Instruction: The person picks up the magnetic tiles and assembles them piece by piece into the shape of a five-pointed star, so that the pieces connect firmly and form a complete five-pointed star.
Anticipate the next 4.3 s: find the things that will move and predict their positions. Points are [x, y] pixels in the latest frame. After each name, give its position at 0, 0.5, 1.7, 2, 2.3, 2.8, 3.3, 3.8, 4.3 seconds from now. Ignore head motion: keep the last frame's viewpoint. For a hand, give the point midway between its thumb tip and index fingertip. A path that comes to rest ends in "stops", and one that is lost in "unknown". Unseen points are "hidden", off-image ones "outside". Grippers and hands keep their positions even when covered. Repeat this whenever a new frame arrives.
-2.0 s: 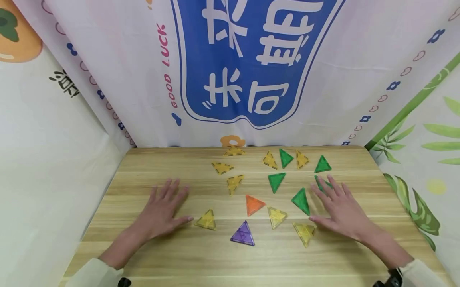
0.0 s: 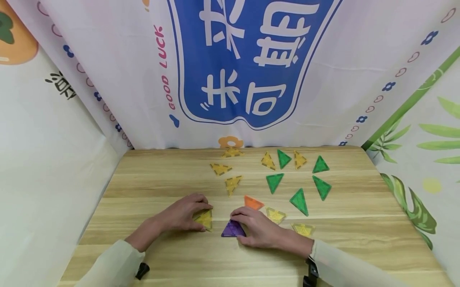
yellow triangular magnetic tile: [205, 219] [206, 219] [207, 215] [206, 214] [205, 215] [204, 213] [207, 205] [208, 204] [211, 207]
purple triangular magnetic tile: [233, 230] [220, 223] [218, 220] [217, 220] [216, 221] [213, 221] [203, 219] stops
orange triangular magnetic tile: [252, 203] [252, 203] [251, 207] [247, 209] [236, 213] [225, 220] [213, 228] [212, 228] [209, 231]
right hand: [227, 227] [215, 221] [242, 210] [238, 211] [228, 216] [217, 223] [213, 232] [243, 222] [263, 220]

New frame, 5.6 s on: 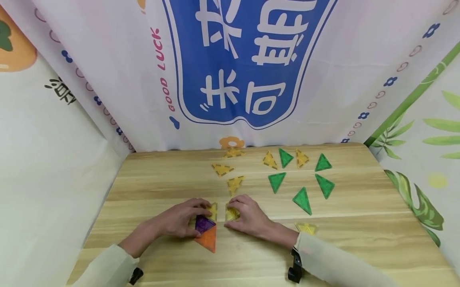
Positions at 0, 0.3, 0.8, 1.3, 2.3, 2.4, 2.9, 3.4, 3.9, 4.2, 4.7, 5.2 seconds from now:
yellow triangular magnetic tile: [231, 213] [224, 213] [224, 211] stops
yellow triangular magnetic tile: [308, 229] [308, 229] [308, 229] [307, 231] [306, 234] [305, 234] [303, 234] [278, 231] [242, 236] [230, 237] [224, 238] [222, 237]
right hand: [219, 215] [215, 214] [229, 217] [263, 223] [293, 237] [292, 237] [289, 237] [267, 232] [231, 238] [219, 240] [212, 240] [218, 228]

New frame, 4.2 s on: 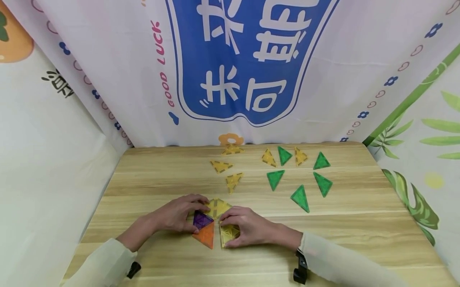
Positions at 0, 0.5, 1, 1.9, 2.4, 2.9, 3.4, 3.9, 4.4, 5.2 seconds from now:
yellow triangular magnetic tile: [211, 208] [211, 208] [211, 208] [179, 204] [161, 203] [157, 203] stops
purple triangular magnetic tile: [201, 220] [201, 220] [201, 219] [169, 214] [152, 214] [147, 214] stops
orange triangular magnetic tile: [206, 235] [206, 235] [206, 234] [174, 229] [154, 228] stops
yellow triangular magnetic tile: [223, 207] [221, 207] [219, 208] [188, 203] [170, 203] stops
yellow triangular magnetic tile: [228, 234] [222, 235] [220, 233] [187, 228] [167, 227] [162, 227] stops
right hand: [217, 236] [210, 236] [217, 224] [185, 220] [166, 220] [161, 219] [187, 219] [244, 215] [284, 205] [292, 202]

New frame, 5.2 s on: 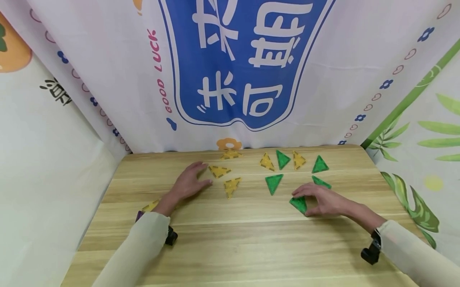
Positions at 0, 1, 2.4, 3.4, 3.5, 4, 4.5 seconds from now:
amber triangular magnetic tile: [219, 171] [217, 172] [197, 184] [195, 190] stops
green triangular magnetic tile: [300, 204] [299, 201] [283, 200] [216, 186] [214, 185] [206, 186] [207, 186]
left hand: [204, 172] [209, 173] [189, 179] [187, 186] stops
right hand: [291, 206] [288, 203] [277, 195] [214, 182] [211, 182] [204, 182] [206, 183]

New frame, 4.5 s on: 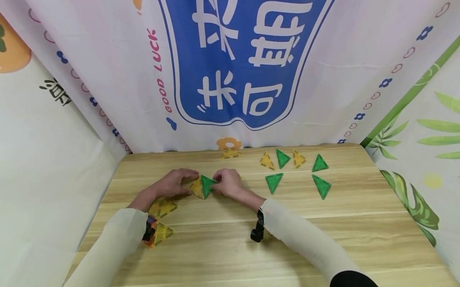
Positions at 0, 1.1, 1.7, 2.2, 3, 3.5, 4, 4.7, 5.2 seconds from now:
green triangular magnetic tile: [273, 182] [273, 182] [272, 182] [268, 183] [246, 183] [241, 184] stops
left hand: [190, 184] [226, 187] [227, 187] [224, 186] [223, 182] [226, 185] [225, 177] [225, 158] [224, 162]
right hand: [206, 183] [263, 181] [262, 182] [261, 181] [242, 178] [236, 180] [243, 176] [256, 161] [251, 163]

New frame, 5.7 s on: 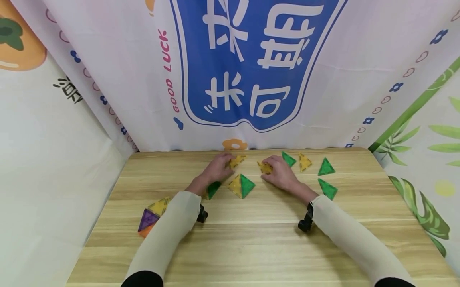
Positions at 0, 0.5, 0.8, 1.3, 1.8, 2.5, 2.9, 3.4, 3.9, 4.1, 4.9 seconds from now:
amber triangular magnetic tile: [237, 161] [236, 161] [236, 162] [237, 162] [256, 175] [271, 194] [273, 200] stops
amber triangular magnetic tile: [265, 167] [266, 169] [266, 168] [266, 172] [277, 194] [283, 208] stops
left hand: [229, 164] [229, 163] [228, 164] [229, 164] [247, 177] [264, 195] [266, 199] [267, 202] [275, 181] [279, 176] [284, 176]
right hand: [256, 169] [260, 172] [260, 171] [262, 174] [274, 195] [280, 208] [279, 210] [279, 211] [302, 199] [311, 195] [319, 198]

